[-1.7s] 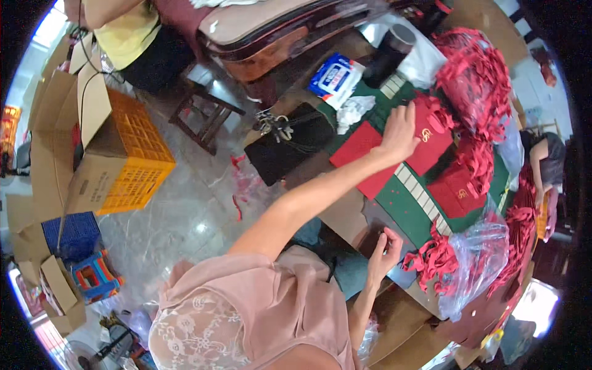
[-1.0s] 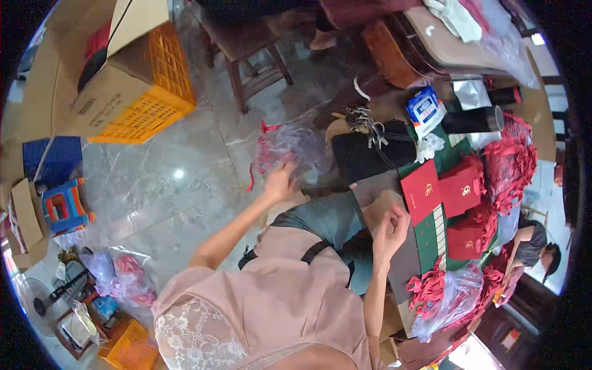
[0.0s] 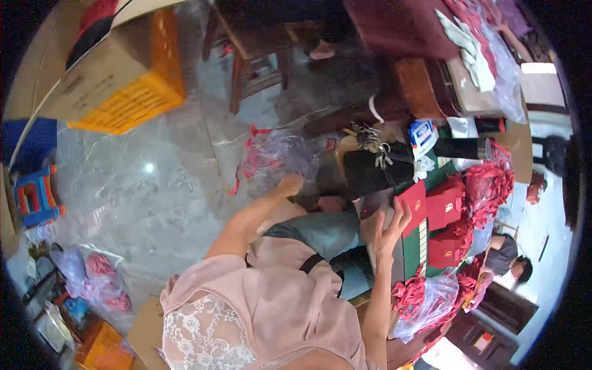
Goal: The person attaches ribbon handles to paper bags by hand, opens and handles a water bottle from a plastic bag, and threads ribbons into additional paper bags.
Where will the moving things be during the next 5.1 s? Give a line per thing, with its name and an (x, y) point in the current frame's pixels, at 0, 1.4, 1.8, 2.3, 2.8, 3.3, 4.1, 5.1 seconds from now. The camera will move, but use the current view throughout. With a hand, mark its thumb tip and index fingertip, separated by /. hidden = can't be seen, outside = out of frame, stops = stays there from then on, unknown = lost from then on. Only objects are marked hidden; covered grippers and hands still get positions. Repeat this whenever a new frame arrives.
clear plastic water bottle: hidden hidden hidden hidden hidden hidden (268, 186) (368, 216)
clear plastic bag with a blue mask: hidden hidden hidden hidden hidden hidden (265, 183) (379, 212)
left hand: (300, 184)/(299, 184) (319, 210)/(319, 211) (313, 209)/(313, 210) (308, 210)/(308, 211) (301, 210)/(302, 211) (293, 203)/(293, 204) (263, 163)/(264, 160) (349, 185)/(352, 186)
right hand: (384, 215)/(398, 201) (359, 229)/(373, 218) (358, 230)/(372, 219) unknown

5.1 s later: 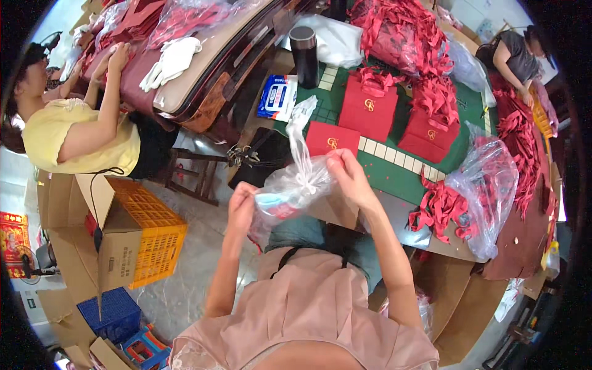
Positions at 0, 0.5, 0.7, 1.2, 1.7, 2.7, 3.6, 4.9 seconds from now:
clear plastic water bottle: (285, 201) (297, 195) (303, 192) (302, 188) (300, 183) (306, 182) (299, 179) (310, 175)
clear plastic bag with a blue mask: (292, 188) (307, 176) (314, 176) (309, 176) (304, 175) (313, 173) (317, 169) (322, 170)
left hand: (254, 195)/(254, 195) (310, 174)/(301, 160) (314, 167)/(307, 162) (309, 158)/(306, 158) (293, 144)/(287, 140) (308, 163)/(304, 161) (314, 189)/(311, 186) (328, 185)/(319, 157)
right hand: (328, 162)/(327, 159) (325, 149)/(324, 146) (329, 150)/(331, 146) (322, 165)/(326, 158) (326, 157)/(329, 152) (336, 153)/(339, 149) (355, 152)/(366, 135) (346, 138)/(348, 135)

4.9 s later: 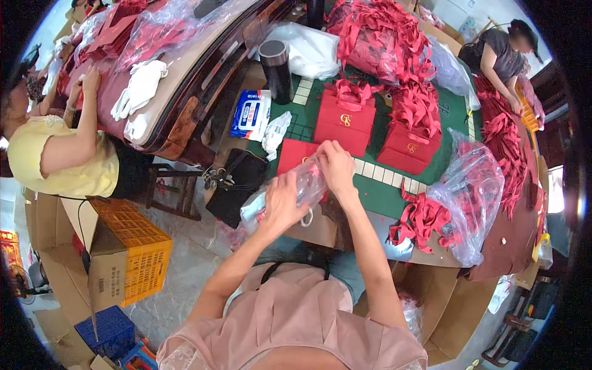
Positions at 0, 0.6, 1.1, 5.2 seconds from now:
clear plastic bag with a blue mask: (298, 189) (289, 190) (293, 203) hidden
left hand: (305, 203)/(294, 176) (294, 199)/(278, 168) (301, 213)/(290, 180) unknown
right hand: (323, 154)/(324, 151) (313, 173)/(314, 171) (299, 179)/(315, 178) unknown

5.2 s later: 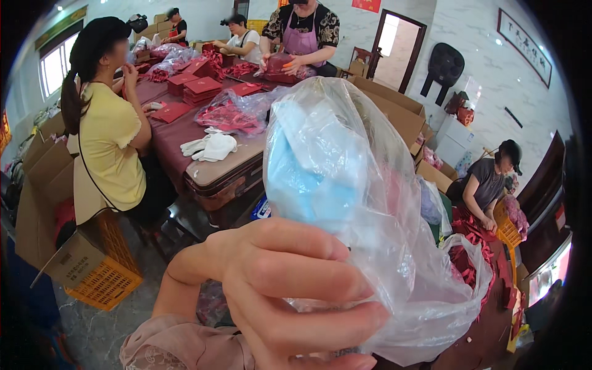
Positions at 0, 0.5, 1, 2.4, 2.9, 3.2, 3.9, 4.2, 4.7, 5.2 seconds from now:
clear plastic water bottle: (319, 217) (305, 260) (284, 297) (276, 306) (274, 312) (275, 309) (275, 309) (275, 308) (274, 304) (268, 304)
clear plastic bag with a blue mask: (370, 227) (339, 272) (312, 302) (301, 302) (301, 308) (298, 309) (298, 307) (296, 307) (293, 301) (290, 301)
red bottle cap: hidden hidden hidden (287, 303) (290, 301) (289, 298) (290, 299) (288, 296) (283, 295) (275, 296)
left hand: (358, 352)/outside (327, 305)/(329, 320) (288, 317)/(294, 281) (273, 314)/(280, 291) (269, 321)/(281, 298) (270, 321)/(280, 297) (271, 321)/(280, 298) (270, 320)/(277, 296) (270, 315)/(272, 291) (268, 318)/(268, 293)

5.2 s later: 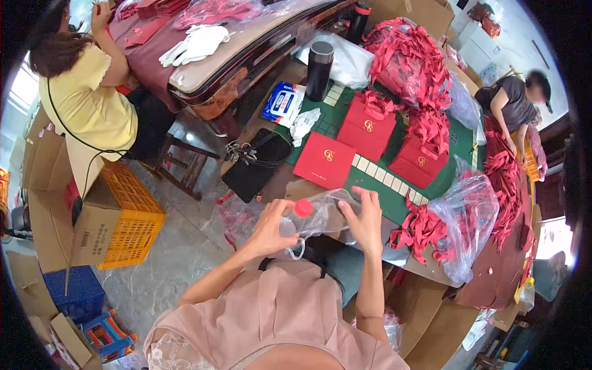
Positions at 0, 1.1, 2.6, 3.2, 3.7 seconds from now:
clear plastic water bottle: (295, 220) (285, 238) (276, 235) (278, 233) (303, 193)
clear plastic bag with a blue mask: (320, 213) (288, 238) (283, 235) (284, 231) (307, 186)
red bottle cap: (302, 208) (305, 226) hidden hidden hidden
left hand: (297, 237)/(294, 206) (280, 262)/(282, 252) (297, 225)/(303, 238) (281, 241)/(286, 237) (310, 166)/(304, 155)
right hand: (347, 201)/(355, 193) (297, 229)/(295, 226) (303, 235)/(304, 227) (297, 224)/(293, 220) (322, 157)/(318, 174)

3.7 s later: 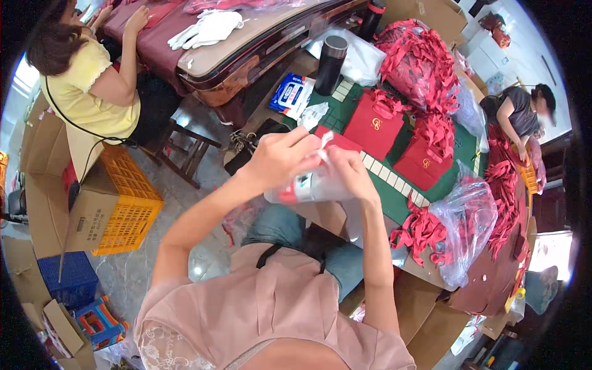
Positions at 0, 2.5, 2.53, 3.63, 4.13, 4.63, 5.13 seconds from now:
clear plastic water bottle: (308, 187) (306, 186) (305, 186) (313, 181) (314, 189) (249, 171) (278, 95)
clear plastic bag with a blue mask: (313, 179) (310, 180) (308, 180) (314, 177) (312, 187) (250, 167) (278, 92)
red bottle cap: hidden hidden hidden hidden (354, 190) (247, 154) (277, 74)
crumpled white wipes: (313, 116) (313, 116) (313, 116) (313, 116) (309, 119) (299, 133) (305, 123)
left hand: (317, 160)/(312, 148) (319, 171)/(315, 166) (317, 169)/(316, 165) (317, 190)/(314, 172) (306, 205)/(317, 174) (264, 201)/(260, 182) (297, 121)/(277, 93)
right hand: (328, 152)/(323, 169) (326, 166)/(324, 161) (324, 167)/(321, 163) (328, 172)/(330, 169) (310, 130)/(322, 101) (303, 136)/(303, 131) (355, 169)/(356, 162)

